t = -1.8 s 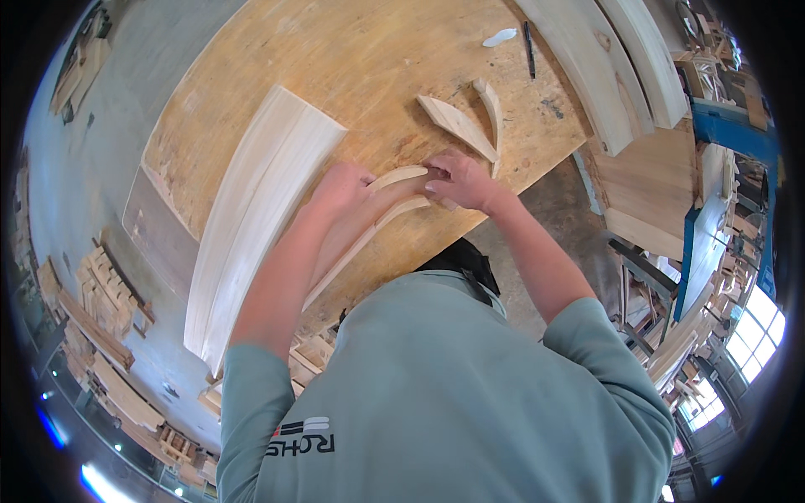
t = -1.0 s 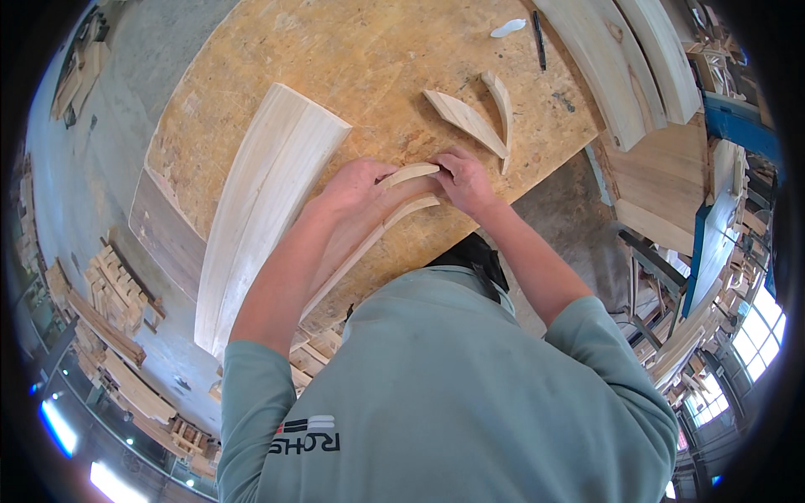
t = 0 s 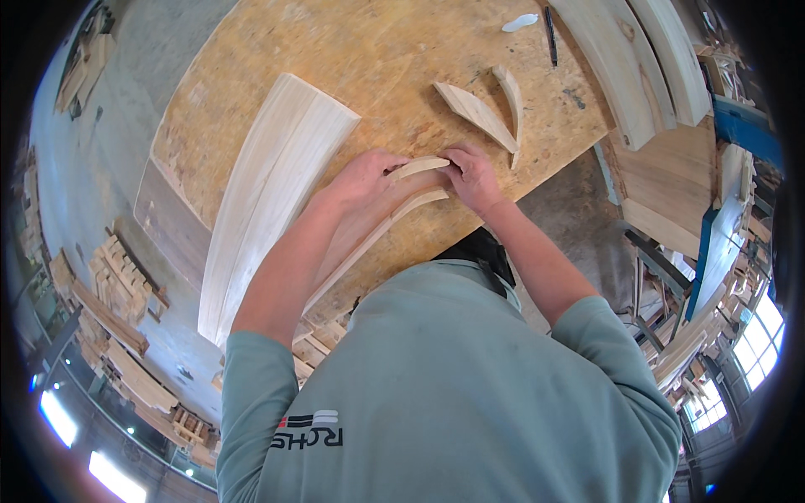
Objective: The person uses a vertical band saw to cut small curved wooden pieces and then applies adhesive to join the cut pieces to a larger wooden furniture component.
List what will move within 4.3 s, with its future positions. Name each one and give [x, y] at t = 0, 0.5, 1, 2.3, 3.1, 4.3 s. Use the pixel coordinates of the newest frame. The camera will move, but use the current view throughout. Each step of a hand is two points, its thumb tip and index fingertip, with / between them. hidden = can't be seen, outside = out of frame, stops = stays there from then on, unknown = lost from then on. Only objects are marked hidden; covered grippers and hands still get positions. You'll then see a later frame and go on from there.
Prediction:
left hand: [390, 182]/[407, 162] [388, 189]/[372, 190] [379, 194]/[373, 188] [379, 190]/[369, 190] [380, 186]/[373, 187] [395, 165]/[396, 160]

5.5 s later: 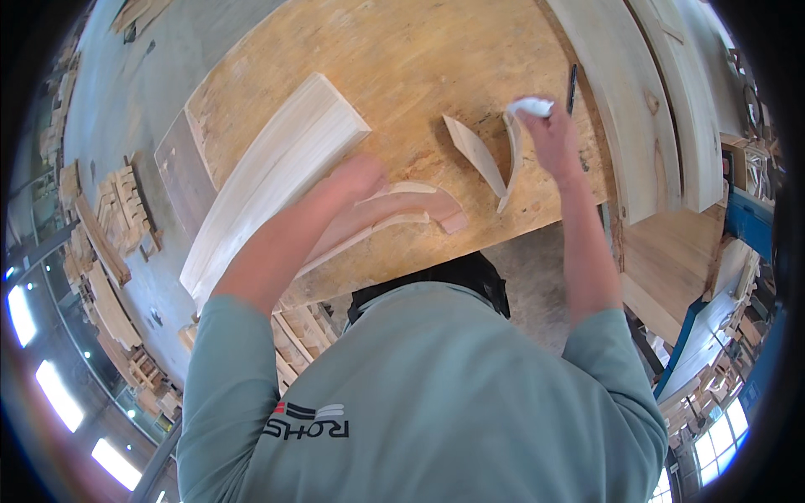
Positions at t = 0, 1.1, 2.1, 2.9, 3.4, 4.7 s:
small white glue bottle: [532, 107] [385, 204] [441, 206] [465, 214] [480, 68] [474, 70]
left hand: [383, 186]/[380, 183] [394, 180]/[390, 169] [394, 179]/[385, 168] [393, 180]/[379, 170] [387, 185]/[374, 179] [388, 182]/[386, 173]
right hand: [519, 110]/[523, 102] [413, 204]/[408, 199] [460, 215]/[452, 200] [474, 219]/[475, 201] [476, 75]/[483, 66] [420, 184]/[438, 175]

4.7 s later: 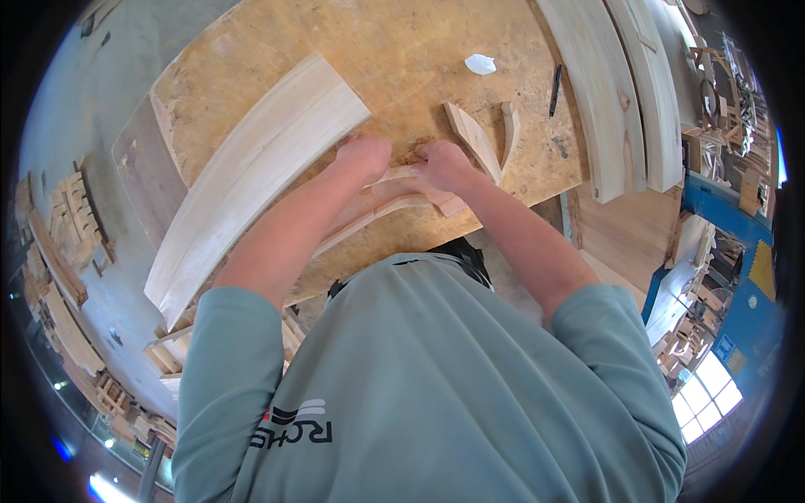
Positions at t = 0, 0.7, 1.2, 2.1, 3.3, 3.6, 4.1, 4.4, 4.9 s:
long curved plywood template: [340, 220] [344, 211] [333, 215] [337, 228] [288, 244] [258, 258] [224, 278] [199, 270] [170, 243]
small curved wooden strip: [396, 172] [390, 171] [389, 170] [398, 180] [401, 168] [377, 159] [359, 160] [324, 157] [248, 122]
left hand: [379, 169]/[375, 160] [382, 164]/[376, 155] [385, 170]/[369, 161] [383, 177]/[370, 167] [277, 280]/[275, 275] [246, 309]/[243, 301] [212, 329]/[206, 321] [197, 317]/[190, 307] [173, 298]/[165, 289]
right hand: [411, 170]/[426, 162] [414, 164]/[424, 152] [413, 166]/[435, 157] [413, 177]/[427, 160] [450, 214]/[466, 180] [460, 165]/[454, 167] [422, 137]/[402, 125] [365, 139]/[347, 124] [196, 147]/[198, 118]

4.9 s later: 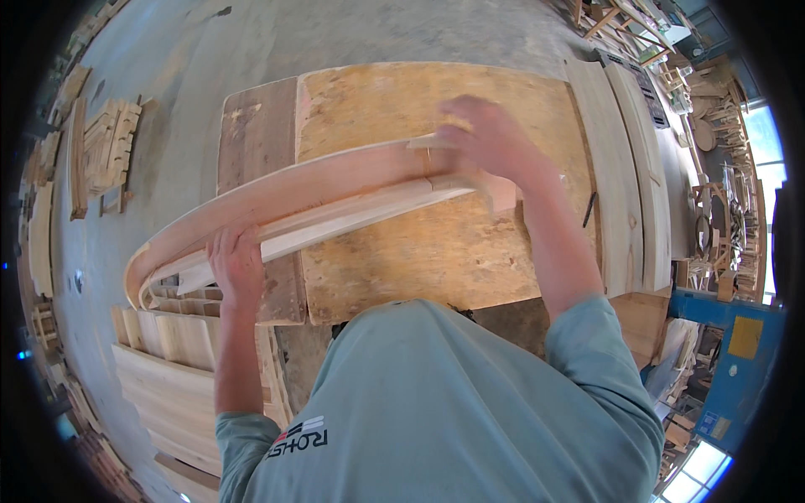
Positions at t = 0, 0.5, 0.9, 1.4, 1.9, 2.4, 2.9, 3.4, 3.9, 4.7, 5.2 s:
long curved plywood template: [292, 191] [270, 137] [308, 140] [365, 154] [375, 216] [364, 213] [335, 231] [333, 246] [343, 234] [339, 231] [333, 228]
small curved wooden strip: [434, 142] [402, 59] [448, 96] [509, 129] [490, 187] hidden hidden hidden hidden hidden hidden
wide pale curved board: [321, 226] [338, 199] [353, 215] [343, 196] stops
left hand: [251, 243]/[255, 227] [235, 200]/[233, 189] [260, 191]/[257, 179] [287, 175]/[273, 172] [302, 202]/[287, 202] [311, 211]/[298, 209] [312, 221]/[314, 218] [331, 240]/[322, 221] [310, 239]/[314, 215] [293, 251]/[301, 205] [317, 250]/[318, 206]
right hand: [446, 125]/[445, 113] [407, 217]/[403, 201] [417, 247]/[415, 236] [516, 212]/[551, 198] [525, 183]/[531, 185] [485, 177]/[503, 186] [489, 183]/[490, 185] [504, 187]/[515, 190] [518, 199]/[520, 205] [497, 203]/[501, 215] [509, 207]/[520, 204]

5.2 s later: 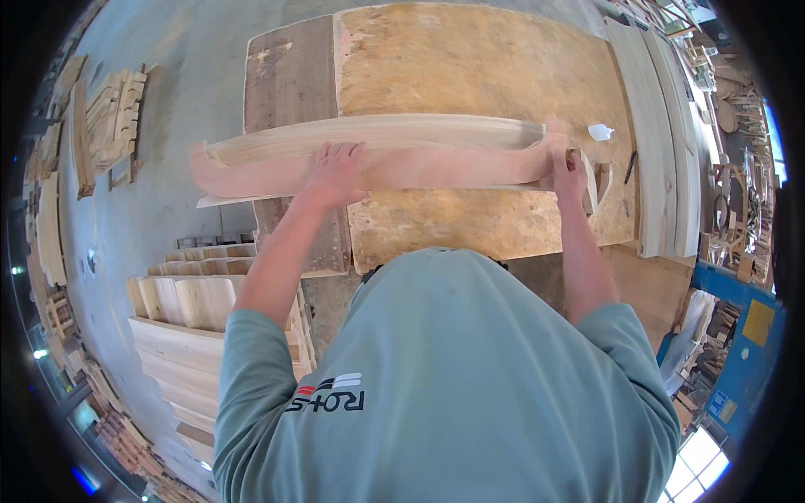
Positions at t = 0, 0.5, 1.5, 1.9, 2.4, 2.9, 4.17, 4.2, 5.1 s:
long curved plywood template: [377, 169] [372, 171] [420, 170] [431, 164] [416, 169] [409, 172] [384, 178] [383, 176] [402, 183]
tapered wooden block: [589, 182] [589, 182] [589, 182] [589, 182] [589, 182] [589, 182] [589, 182] [589, 182] [574, 172]
left hand: [361, 192]/[362, 144] [360, 194]/[359, 147] [387, 201]/[388, 144] [417, 187]/[423, 139] [405, 191]/[412, 148] [397, 196]/[407, 144] [340, 202]/[343, 155] [338, 202]/[341, 155] [352, 200]/[358, 154]
right hand: [558, 154]/[567, 152] [485, 194]/[486, 175] [522, 233]/[523, 220] [545, 232]/[546, 222] [542, 234]/[546, 225] [542, 237]/[547, 228] [545, 227]/[549, 221] [544, 227]/[548, 222] [569, 190]/[576, 181]

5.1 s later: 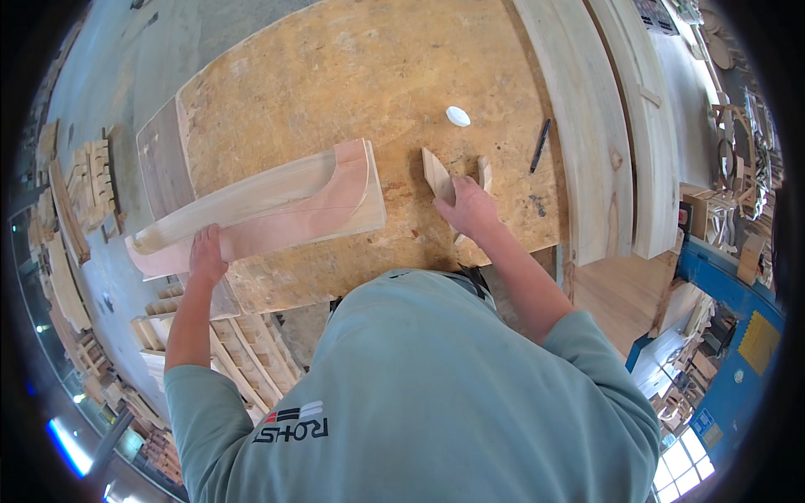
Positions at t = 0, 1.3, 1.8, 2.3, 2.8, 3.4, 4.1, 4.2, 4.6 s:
tapered wooden block: [439, 179] [377, 139] [377, 141] [400, 140] [428, 187] [394, 155] [385, 166] [384, 167] [393, 168]
right hand: [436, 203]/[456, 184] [369, 144]/[392, 151] [380, 152]/[385, 147] [416, 138]/[414, 134] [441, 162]/[441, 167] [392, 159]/[419, 134] [388, 169]/[389, 152] [387, 171]/[386, 154] [400, 167]/[399, 156]

